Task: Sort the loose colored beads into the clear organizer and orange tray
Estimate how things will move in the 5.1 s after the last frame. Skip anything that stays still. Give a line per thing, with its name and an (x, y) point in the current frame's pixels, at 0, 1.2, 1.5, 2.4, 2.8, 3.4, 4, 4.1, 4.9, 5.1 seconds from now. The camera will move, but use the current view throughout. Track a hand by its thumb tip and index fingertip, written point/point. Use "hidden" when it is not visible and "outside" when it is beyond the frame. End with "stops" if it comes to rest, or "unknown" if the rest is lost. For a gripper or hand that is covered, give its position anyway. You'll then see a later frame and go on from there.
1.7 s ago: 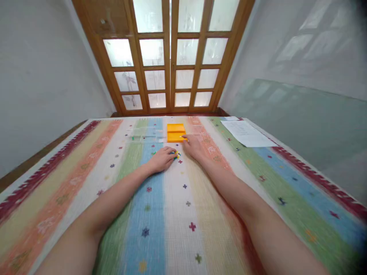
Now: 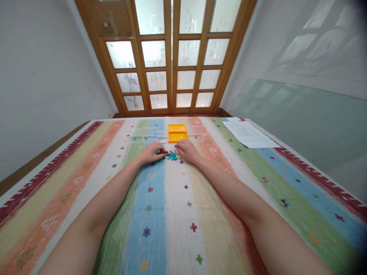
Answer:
small green bead: hidden hidden hidden hidden hidden hidden hidden (158, 150) (136, 137) (134, 136)
left hand: (164, 155)/(165, 155) (162, 145)/(163, 145) (160, 137)/(161, 137) (160, 148)/(162, 149) (160, 148)/(162, 150) (159, 149)/(161, 150) (159, 153)/(160, 153) (160, 153)/(160, 153) (137, 139)/(138, 137) (135, 139)/(135, 135)
right hand: (177, 148)/(175, 149) (177, 149)/(174, 149) (177, 148)/(174, 149) (170, 160)/(168, 160) (171, 155)/(170, 155) (195, 133)/(193, 133) (192, 136)/(190, 136) (191, 136)/(189, 136) (189, 138)/(187, 139) (188, 138)/(186, 139)

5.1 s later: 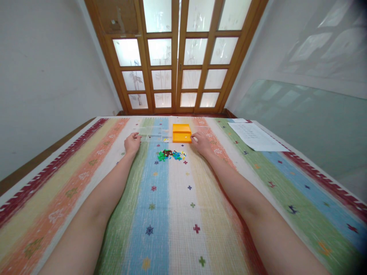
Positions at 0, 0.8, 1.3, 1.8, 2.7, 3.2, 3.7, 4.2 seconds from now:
left hand: (139, 137)/(139, 134) (162, 152)/(162, 152) (162, 152)/(161, 153) (163, 150)/(163, 152) (166, 153)/(166, 153) stops
right hand: (192, 138)/(190, 139) (190, 140)/(188, 140) (184, 144)/(182, 145) (182, 151)/(181, 152) (184, 153)/(182, 153) (182, 153)/(182, 154) stops

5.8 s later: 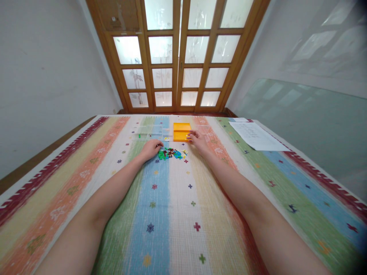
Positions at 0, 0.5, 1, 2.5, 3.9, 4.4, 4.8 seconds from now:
small green bead: hidden hidden (159, 150) (144, 134) hidden hidden hidden
left hand: (161, 147)/(163, 148) (157, 151)/(160, 152) (160, 153)/(161, 153) (144, 137)/(145, 135) (138, 136)/(139, 131) stops
right hand: (190, 135)/(189, 132) (187, 138)/(185, 137) (186, 139)/(184, 139) (164, 156)/(160, 155) stops

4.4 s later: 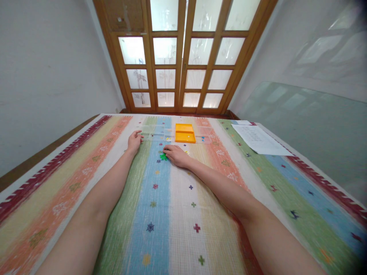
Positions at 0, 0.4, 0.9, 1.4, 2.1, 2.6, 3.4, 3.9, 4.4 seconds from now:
left hand: (141, 136)/(142, 131) (142, 137)/(144, 132) (144, 137)/(145, 133) (145, 137)/(146, 133) (152, 140)/(155, 139) (156, 143)/(160, 142) (163, 148)/(166, 149) stops
right hand: (166, 156)/(162, 154) (166, 155)/(162, 153) (166, 156)/(162, 154) (174, 145)/(171, 140) (164, 161)/(160, 158) (165, 163)/(162, 163) (179, 146)/(177, 147) (203, 135)/(201, 135) (213, 136)/(209, 134)

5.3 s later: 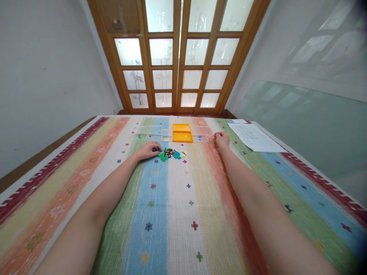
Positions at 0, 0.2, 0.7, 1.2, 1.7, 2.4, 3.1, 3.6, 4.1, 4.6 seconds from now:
small green bead: hidden (160, 151) (150, 139) (139, 135) (139, 136) (140, 138) hidden hidden hidden hidden
left hand: (158, 153)/(162, 152) (159, 152)/(161, 153) (150, 142)/(152, 141) (139, 136)/(140, 133) (150, 141)/(153, 139) (162, 151)/(165, 150) (146, 139)/(147, 138) (139, 135)/(137, 131) (169, 162)/(172, 146) (169, 155)/(171, 147)
right hand: (217, 134)/(214, 135) (216, 135)/(214, 135) (203, 134)/(200, 133) (184, 146)/(182, 148) (182, 150)/(180, 150) (180, 148)/(179, 150) (178, 149)/(177, 150) (179, 149)/(177, 150) (176, 161)/(173, 148) (174, 158)/(173, 150)

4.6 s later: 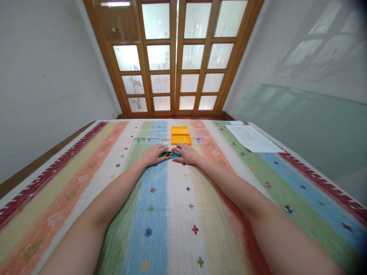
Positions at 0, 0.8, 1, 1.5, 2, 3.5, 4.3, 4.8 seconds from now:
left hand: (168, 158)/(170, 150) (165, 160)/(166, 149) (163, 158)/(164, 149) (164, 157)/(167, 152) (164, 155)/(167, 154) (162, 152)/(164, 153) (161, 152)/(163, 152) (158, 151)/(163, 152)
right hand: (173, 161)/(173, 153) (176, 159)/(173, 151) (174, 159)/(171, 155) (172, 161)/(168, 159) (171, 161)/(168, 160) (206, 138)/(202, 135) (169, 163)/(165, 159) (170, 161)/(168, 161)

